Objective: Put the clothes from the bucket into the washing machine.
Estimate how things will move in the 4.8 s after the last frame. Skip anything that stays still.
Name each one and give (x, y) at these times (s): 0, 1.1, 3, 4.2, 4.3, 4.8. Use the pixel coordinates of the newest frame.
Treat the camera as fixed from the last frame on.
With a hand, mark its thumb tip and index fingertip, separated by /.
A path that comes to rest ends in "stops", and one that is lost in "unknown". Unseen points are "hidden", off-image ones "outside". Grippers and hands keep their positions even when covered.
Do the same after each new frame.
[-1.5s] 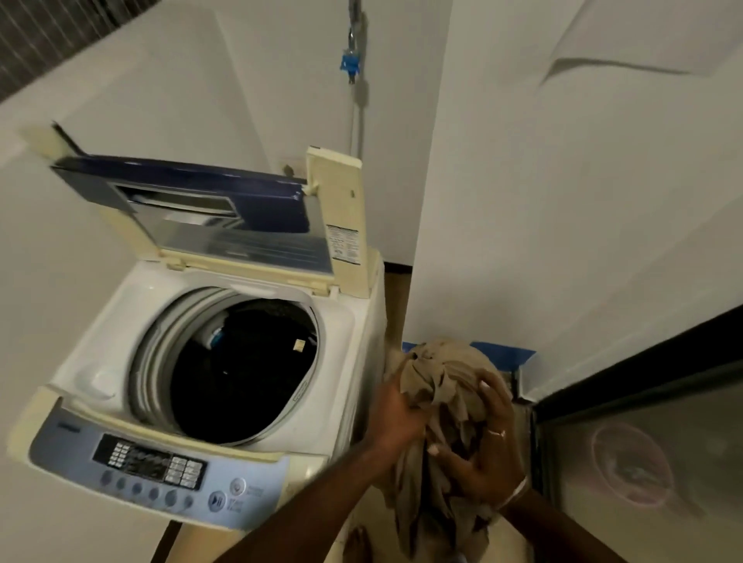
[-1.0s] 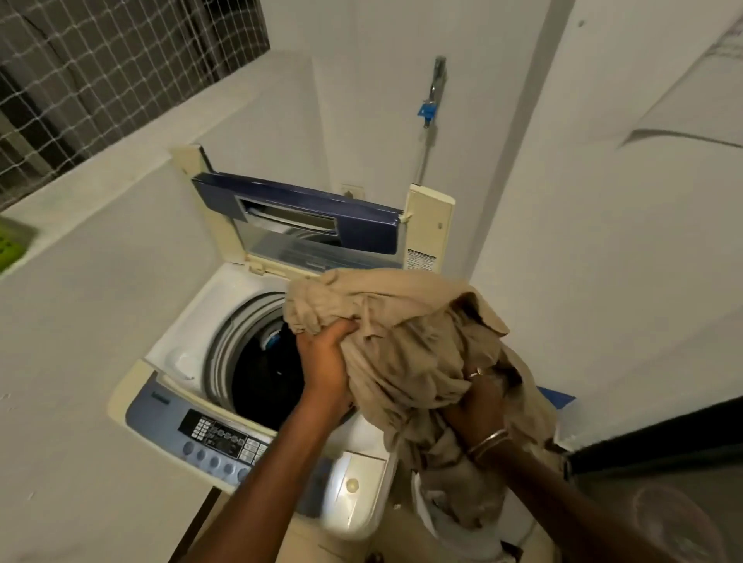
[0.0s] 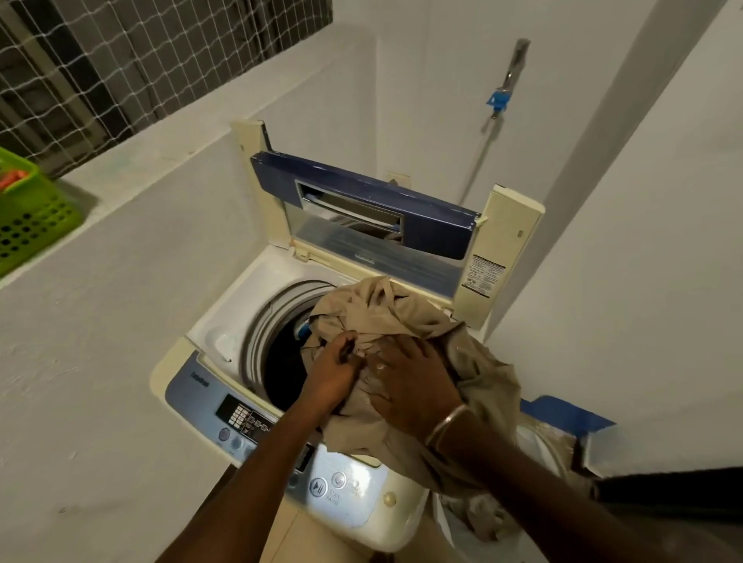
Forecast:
brown cloth: (406, 371) (355, 358) hidden (338, 366) stops
cream patterned sheet: hidden hidden (488, 460) (537, 485) (539, 474) (473, 416)
left hand: (366, 353)/(364, 335) (324, 373)/(333, 360) (478, 477)/(474, 470) (511, 434)/(491, 427) (514, 422)/(497, 412) (389, 316)/(412, 320)
right hand: (375, 399)/(377, 362) (331, 382)/(355, 336) (469, 488)/(487, 462) (542, 459)/(532, 444) (554, 442)/(544, 433) (438, 307)/(442, 300)

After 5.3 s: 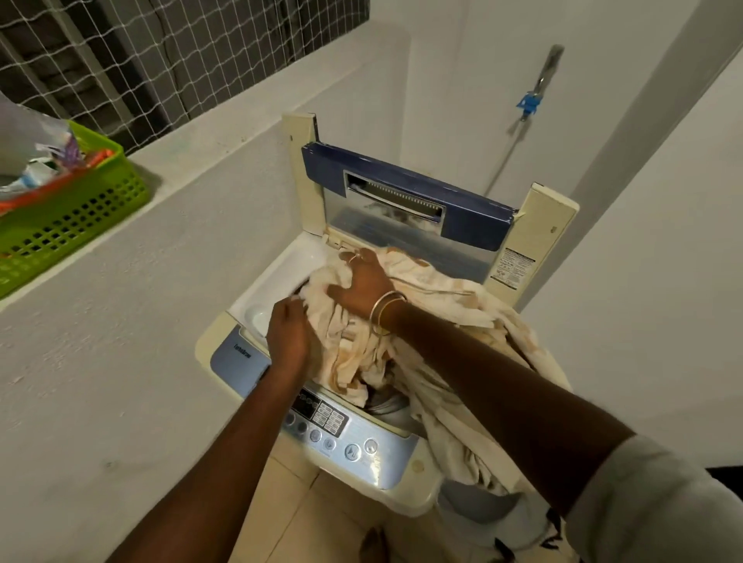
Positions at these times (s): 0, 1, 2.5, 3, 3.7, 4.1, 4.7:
cream patterned sheet: (418, 342) (436, 361) (367, 341) (366, 345) (364, 350) (363, 350) (358, 347)
left hand: (298, 302)/(306, 301) (432, 387)/(413, 321) (345, 352)/(361, 300) unknown
right hand: (330, 286)/(344, 256) (453, 399)/(488, 328) (350, 343)/(398, 334) unknown

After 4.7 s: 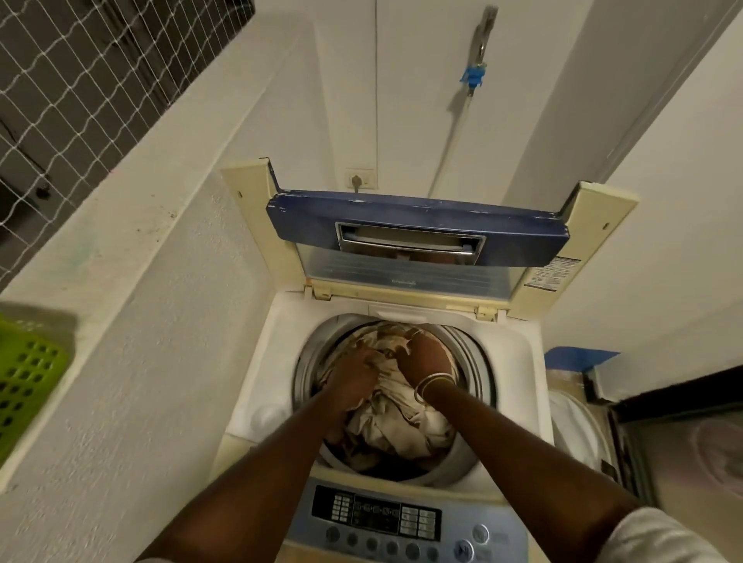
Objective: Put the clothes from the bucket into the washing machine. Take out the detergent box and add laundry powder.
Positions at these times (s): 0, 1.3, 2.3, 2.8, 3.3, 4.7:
left hand: (374, 368)/(376, 360) (520, 483)/(509, 438) (391, 407)/(385, 369) unknown
right hand: (398, 349)/(407, 340) (536, 466)/(550, 435) (427, 406)/(440, 372) unknown

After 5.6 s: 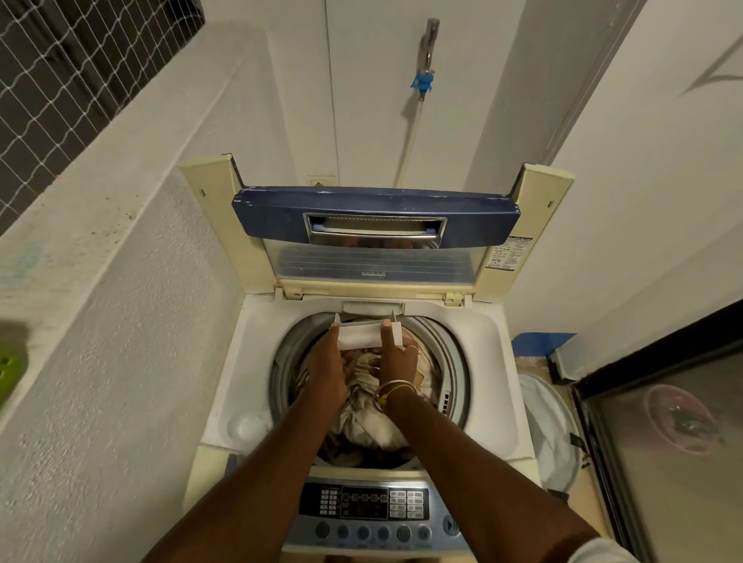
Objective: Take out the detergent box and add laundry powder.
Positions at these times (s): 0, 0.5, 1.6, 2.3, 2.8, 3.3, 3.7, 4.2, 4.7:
white detergent drawer: (369, 332) (362, 358) (125, 238) (35, 251) (30, 246) stops
left hand: (341, 328)/(346, 337) (335, 371)/(341, 369) (143, 305)/(49, 281) (87, 292)/outside (125, 303)/(73, 266) (272, 356)/(250, 326) outside unknown
right hand: (387, 321)/(387, 339) (391, 360)/(388, 367) (159, 203)/(180, 193) (72, 221)/(94, 206) (129, 252)/(133, 223) (278, 323)/(273, 298) outside outside outside

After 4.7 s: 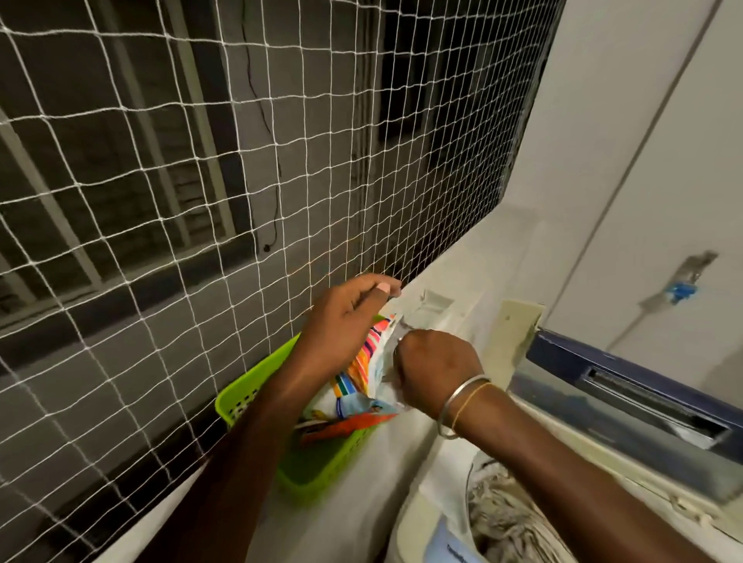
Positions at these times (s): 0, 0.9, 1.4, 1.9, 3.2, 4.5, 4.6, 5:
small spoon: hidden hidden hidden hidden (455, 303) (440, 307) (440, 307) (445, 303)
left hand: (381, 284)/(400, 285) (363, 296)/(384, 297) (363, 298)/(384, 300) (361, 295)/(380, 297) (404, 275)/(414, 276) (412, 281)/(419, 282) stops
right hand: (404, 364)/(401, 359) (412, 379)/(395, 378) (384, 376)/(382, 381) (394, 358)/(383, 367) (512, 283)/(496, 284) (480, 283)/(461, 287) (481, 284)/(462, 287) (491, 285)/(466, 281)

